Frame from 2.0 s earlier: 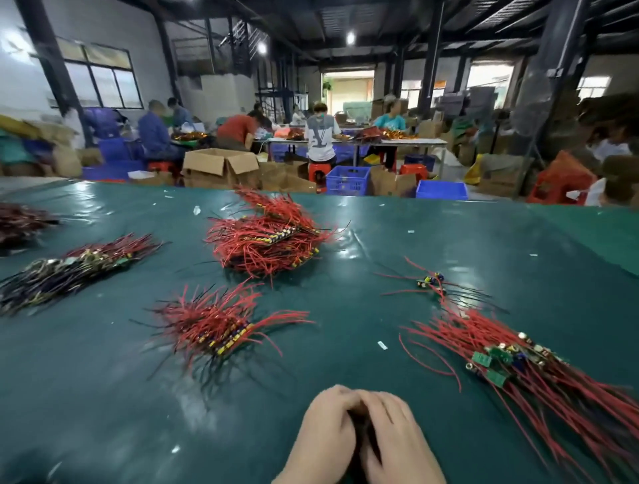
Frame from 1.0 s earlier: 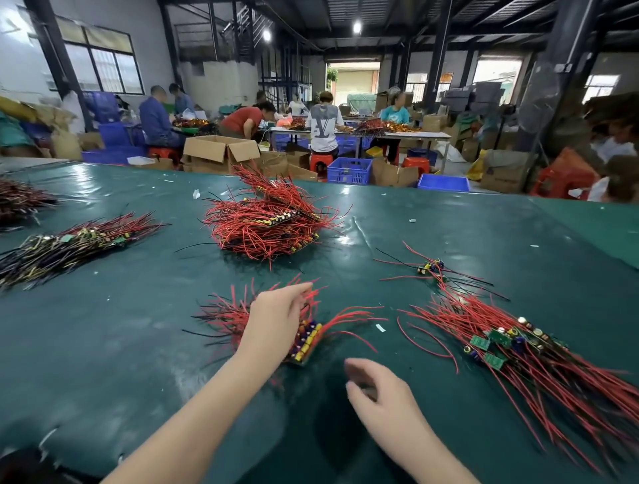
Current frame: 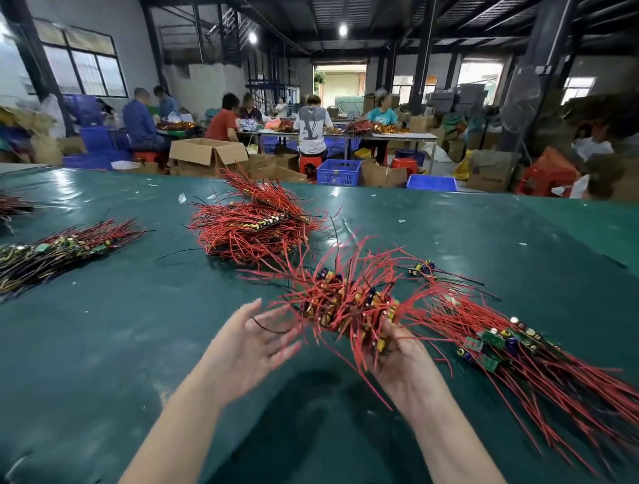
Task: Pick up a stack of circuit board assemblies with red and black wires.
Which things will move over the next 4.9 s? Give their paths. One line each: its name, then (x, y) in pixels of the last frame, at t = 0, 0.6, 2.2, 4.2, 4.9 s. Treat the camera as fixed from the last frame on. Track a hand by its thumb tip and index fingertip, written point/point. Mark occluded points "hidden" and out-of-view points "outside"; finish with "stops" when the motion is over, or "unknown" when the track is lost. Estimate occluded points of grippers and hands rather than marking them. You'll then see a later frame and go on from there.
stack of wired circuit boards: (344, 307) (345, 326) (343, 343) (338, 336) (337, 336)
left hand: (266, 301)/(291, 311) (302, 344)/(321, 336) (309, 344)/(316, 346) (308, 343)/(313, 335) (304, 342)/(316, 344)
right hand: (376, 320)/(366, 314) (374, 322)/(367, 323) (383, 323)/(375, 328) (381, 335)/(372, 336) (381, 332)/(369, 336)

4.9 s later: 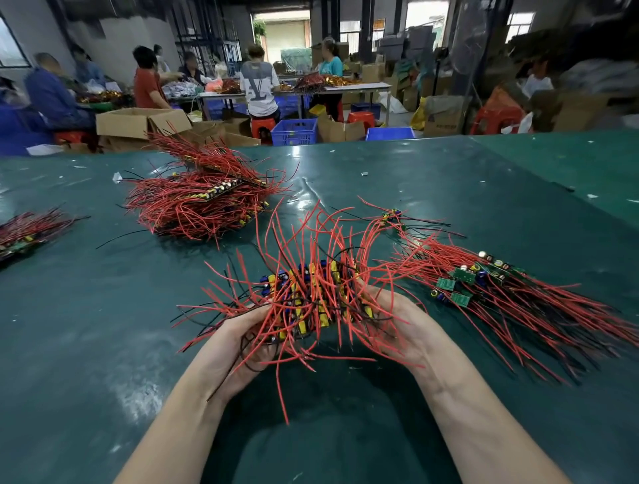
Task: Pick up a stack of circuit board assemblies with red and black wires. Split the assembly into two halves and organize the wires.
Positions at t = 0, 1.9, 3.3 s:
stack of wired circuit boards: (308, 297) (231, 262) (196, 276)
small stack of wired circuit boards: hidden (354, 271) (327, 280)
left hand: (274, 310)/(287, 309) (224, 269)/(242, 264) (310, 277)/(318, 267)
right hand: (354, 286)/(342, 292) (361, 277)/(342, 269) (325, 278)/(318, 282)

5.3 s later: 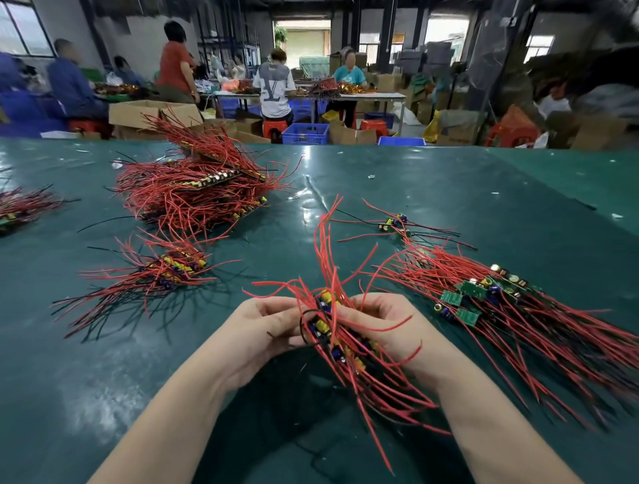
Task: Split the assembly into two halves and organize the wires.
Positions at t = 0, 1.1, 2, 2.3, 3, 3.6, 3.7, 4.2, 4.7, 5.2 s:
small stack of wired circuit boards: (339, 329) (339, 329) (315, 296) (244, 278) (252, 285) stops
small circuit board with red and black wires: hidden hidden (175, 223) (203, 221) (335, 310) (335, 320) (336, 321) (348, 301) (348, 297) (335, 302)
small circuit board with red and black wires: hidden hidden (179, 246) (204, 244) (319, 315) (320, 327) (321, 328) (302, 313) (305, 324) (305, 324)
left hand: (311, 313)/(324, 320) (312, 308)/(321, 319) (174, 235)/(183, 239) (197, 237)/(201, 234) (328, 316)/(335, 304) (319, 322)/(330, 320) (318, 321)/(333, 319) (300, 310)/(295, 278) (342, 312)/(342, 295) (312, 287)/(328, 291)
right hand: (334, 329)/(328, 319) (329, 316)/(321, 313) (326, 287)/(318, 290) (274, 277)/(269, 276) (343, 318)/(336, 302) (347, 324)/(334, 314) (347, 325)/(334, 314) (359, 303)/(350, 290) (354, 295)/(346, 291) (336, 315)/(332, 297)

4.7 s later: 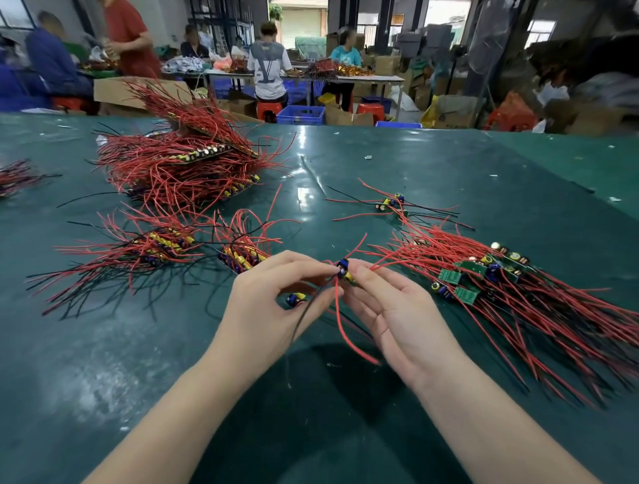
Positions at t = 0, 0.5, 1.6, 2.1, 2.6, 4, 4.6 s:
small circuit board with red and black wires: (344, 271) (330, 276) (328, 272) (336, 271) (339, 277) (335, 288) (340, 281)
left hand: (337, 287)/(338, 268) (306, 261)/(323, 265) (289, 243)/(317, 248) (273, 238)/(301, 239) (269, 245)/(290, 243) (230, 242)/(246, 234) (219, 226)/(241, 226)
right hand: (350, 269)/(342, 265) (331, 289)/(328, 271) (337, 285)/(327, 260) (344, 283)/(339, 266) (340, 286)/(340, 272) (336, 298)/(335, 284) (347, 290)/(339, 278)

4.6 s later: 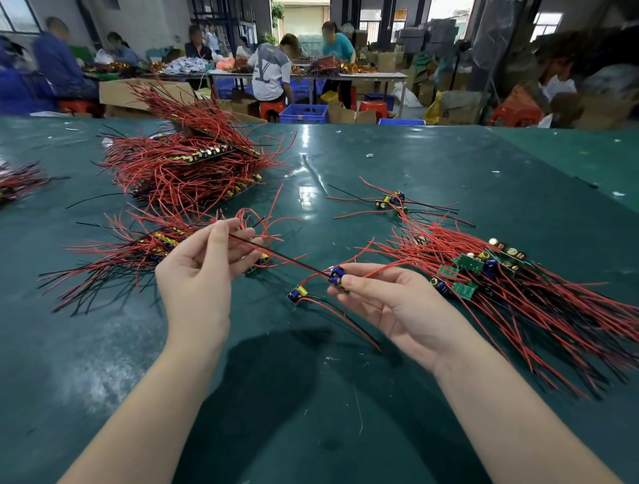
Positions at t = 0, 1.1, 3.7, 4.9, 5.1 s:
left hand: (220, 224)/(241, 224) (298, 263)/(298, 246) (320, 275)/(328, 263) stops
right hand: (343, 285)/(336, 274) (328, 283)/(330, 271) (341, 277)/(342, 268) (358, 261)/(358, 250) (354, 266)/(357, 256)

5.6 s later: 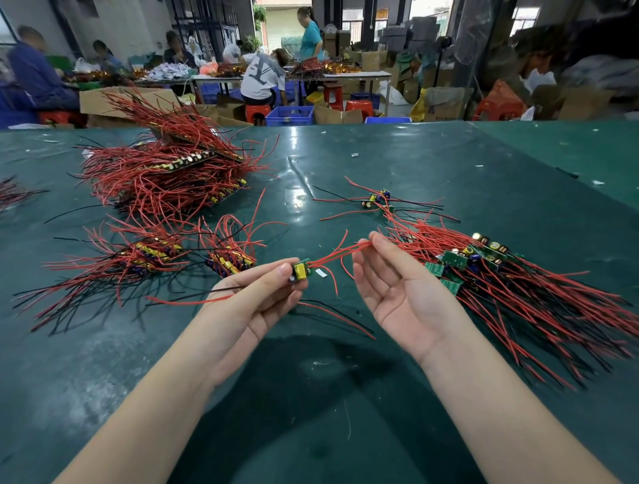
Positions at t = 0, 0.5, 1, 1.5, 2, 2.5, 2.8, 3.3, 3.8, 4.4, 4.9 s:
left hand: (285, 273)/(301, 262) (282, 270)/(296, 258) (280, 273)/(293, 262) (284, 276)/(297, 265) (279, 274)/(292, 263) (276, 271)/(288, 260) (275, 272)/(288, 260) (276, 272)/(289, 262) (282, 273)/(294, 261) (289, 280)/(302, 266) (284, 274)/(295, 262)
right hand: (372, 238)/(367, 237) (367, 243)/(362, 239) (364, 279)/(356, 279) (380, 244)/(370, 243) (387, 233)/(376, 237) (397, 231)/(386, 235) (390, 236)/(386, 240) (384, 250)/(383, 261) (388, 238)/(384, 241) (375, 245)/(375, 240) (366, 272)/(363, 265)

